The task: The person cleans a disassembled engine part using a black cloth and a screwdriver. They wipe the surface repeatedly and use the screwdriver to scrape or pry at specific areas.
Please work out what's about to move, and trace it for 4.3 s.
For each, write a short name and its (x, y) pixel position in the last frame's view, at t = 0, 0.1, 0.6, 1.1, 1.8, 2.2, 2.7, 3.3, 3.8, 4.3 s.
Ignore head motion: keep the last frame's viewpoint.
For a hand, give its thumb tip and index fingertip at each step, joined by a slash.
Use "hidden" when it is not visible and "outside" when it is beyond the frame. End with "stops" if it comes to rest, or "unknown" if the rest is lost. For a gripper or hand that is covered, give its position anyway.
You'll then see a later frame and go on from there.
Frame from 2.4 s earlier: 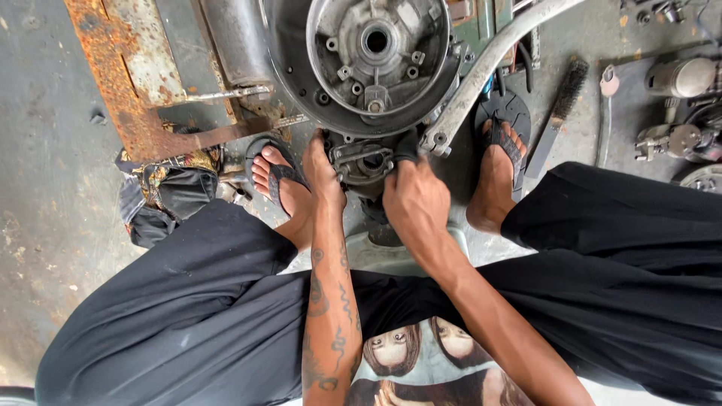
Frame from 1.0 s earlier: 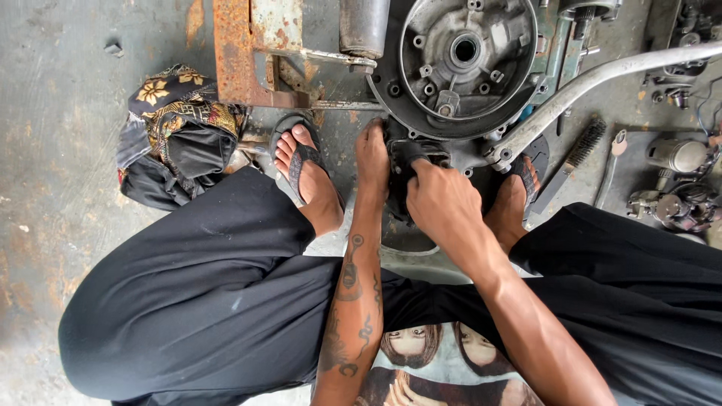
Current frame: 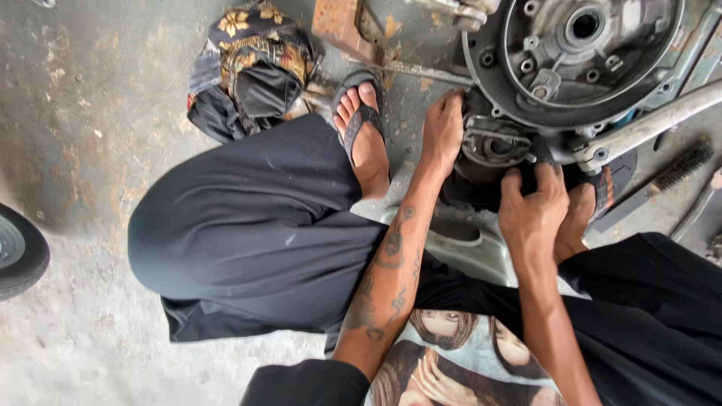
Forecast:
black cloth: (496, 189) (500, 194) (477, 152) (473, 161) (468, 186) (477, 187) (448, 153) (441, 141) (440, 177) (443, 175)
left hand: (461, 92)/(472, 89) (463, 89)/(471, 85) (460, 94)/(472, 101) (464, 89)/(480, 92) (456, 119)/(467, 108) (468, 131)/(468, 126) (434, 122)/(441, 136) (435, 97)/(439, 121) (450, 107)/(459, 95) (447, 101)/(459, 92)
right hand: (520, 175)/(527, 182) (530, 191)/(535, 196) (474, 168)/(481, 168) (462, 182)/(475, 181) (478, 197)/(490, 189) (498, 188)/(501, 195) (426, 186)/(442, 187) (432, 165)/(431, 172) (467, 155)/(475, 143) (467, 132)/(474, 141)

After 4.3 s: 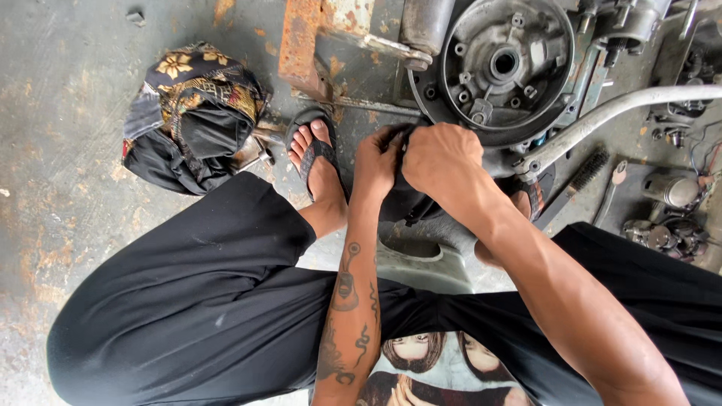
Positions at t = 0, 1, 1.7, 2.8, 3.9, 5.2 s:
black cloth: (404, 197) (408, 193) (436, 217) (405, 195) (493, 214) (441, 223)
blue and black screwdriver: hidden hidden hidden hidden (546, 136) (625, 119)
left hand: (398, 131)/(407, 122) (416, 127)/(416, 126) (400, 131)/(404, 135) (408, 127)/(409, 130) (550, 246)/(528, 242) (485, 171)/(491, 166)
right hand: (420, 157)/(427, 164) (439, 190)/(441, 179) (490, 211)/(495, 214) (438, 200)/(441, 196) (545, 144)/(526, 155) (685, 146)/(680, 118)

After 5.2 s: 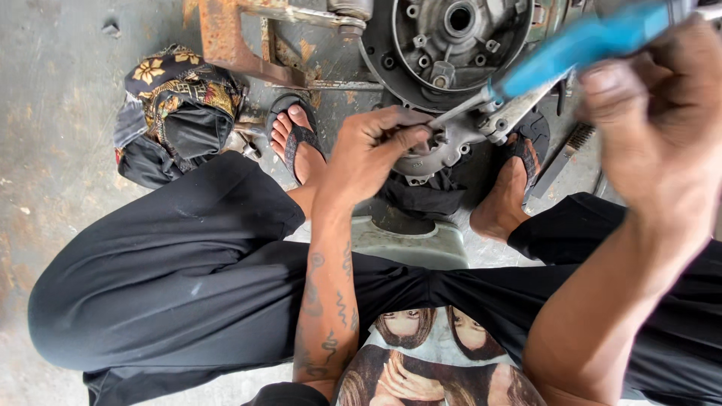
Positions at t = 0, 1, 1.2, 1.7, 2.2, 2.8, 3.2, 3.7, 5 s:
black cloth: (423, 197) (423, 197) (423, 197) (423, 197) (423, 197) (423, 197) (423, 197) (423, 197) (452, 166)
blue and black screwdriver: (564, 54) (477, 11) (498, 34) (478, 96) (461, 128) (480, 139) (494, 123) (610, 110) (643, 120)
left hand: (426, 132)/(434, 126) (391, 96)/(392, 102) (409, 109)/(412, 109) (415, 117)/(407, 116) (415, 115)/(412, 114) (414, 114)/(412, 113) (412, 110)/(411, 111) (380, 179)/(354, 201) (445, 153)/(442, 150)
right hand: (610, 72)/(610, 43) (465, 1)/(474, 18) (460, 62)/(473, 35) (449, 112)/(457, 90) (422, 132)/(434, 119) (440, 135)/(457, 125) (453, 125)/(464, 113) (567, 112)/(584, 88) (601, 120)/(616, 102)

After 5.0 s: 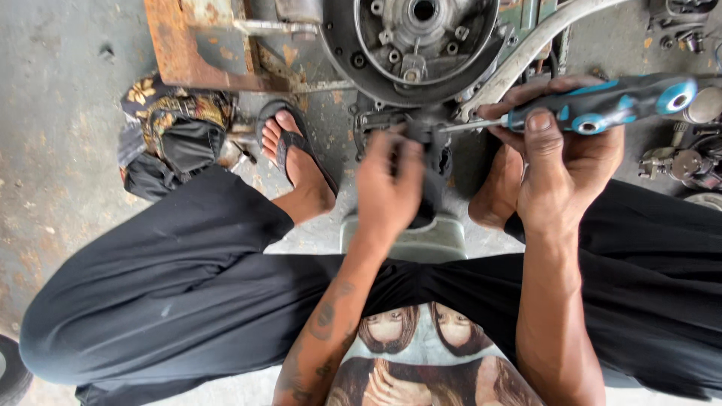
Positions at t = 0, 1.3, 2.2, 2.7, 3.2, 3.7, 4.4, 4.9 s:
black cloth: (422, 164) (404, 143) (398, 137) (403, 139) (397, 164) (399, 147) (405, 153) (364, 174)
blue and black screwdriver: (581, 108) (576, 61) (470, 121) (483, 121) (522, 93) (549, 84) (528, 111) (444, 155)
left hand: (410, 152)/(408, 149) (378, 149)/(372, 143) (389, 146)/(377, 134) (390, 147)/(379, 135) (374, 168)/(377, 158) (369, 166)/(366, 156) (400, 168)/(390, 160) (383, 185)/(372, 179)
right hand: (537, 112)/(557, 90) (519, 76)/(562, 47) (436, 117)/(468, 106) (448, 115)/(480, 109) (468, 88)/(513, 76) (506, 80)/(550, 69) (482, 109)/(529, 92) (406, 153)/(436, 136)

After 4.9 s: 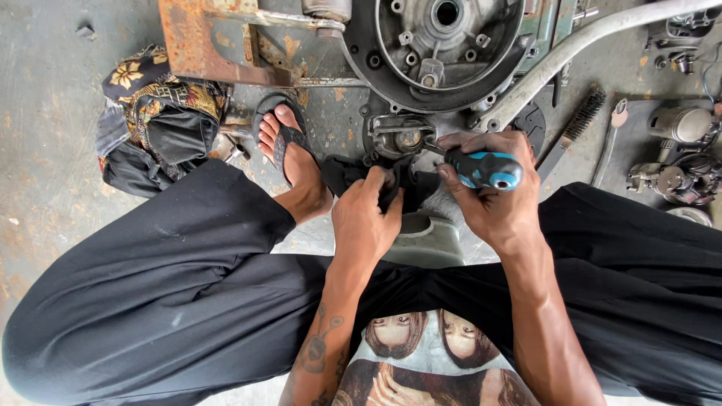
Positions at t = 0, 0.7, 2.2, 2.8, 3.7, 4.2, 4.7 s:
black cloth: (378, 178) (385, 169) (397, 204) (444, 183) (440, 173) (417, 194) (413, 196)
blue and black screwdriver: (479, 168) (531, 155) (465, 44) stops
left hand: (397, 191)/(386, 184) (428, 182)/(415, 155) (379, 189)/(375, 183) (397, 146)/(374, 128) (400, 153)/(376, 122) (403, 164)/(381, 123) (393, 149)/(383, 120)
right hand: (437, 164)/(471, 148) (483, 151)/(518, 138) (433, 150)/(444, 117) (483, 170)/(477, 173) (465, 167)/(481, 160) (422, 203)/(418, 180) (437, 206)/(432, 177)

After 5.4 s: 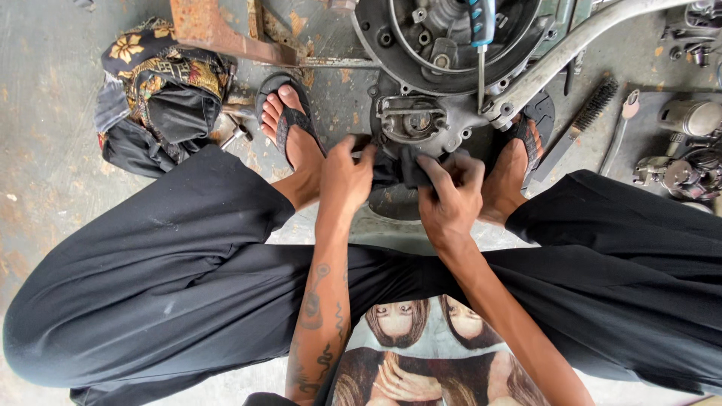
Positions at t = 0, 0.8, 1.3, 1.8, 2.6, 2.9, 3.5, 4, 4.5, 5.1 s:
black cloth: (404, 169) (412, 168) (404, 166) (394, 166) (395, 178) (397, 176) (394, 180) (411, 182) (413, 172) (453, 170)
left hand: (370, 145)/(365, 136) (374, 142)/(370, 145) (369, 144)/(364, 136) (359, 146)/(366, 142) (360, 143)/(356, 131) (361, 145)/(362, 136) (366, 144)/(368, 143) (388, 147)/(386, 142) (376, 128)/(376, 132) (380, 122)/(376, 122)
right hand: (426, 178)/(422, 158) (393, 177)/(385, 146) (396, 177)/(392, 145) (402, 175)/(395, 147) (404, 185)/(392, 170) (401, 184)/(387, 166) (405, 199)/(400, 164) (431, 184)/(428, 178) (436, 153)/(444, 159) (491, 154)/(495, 144)

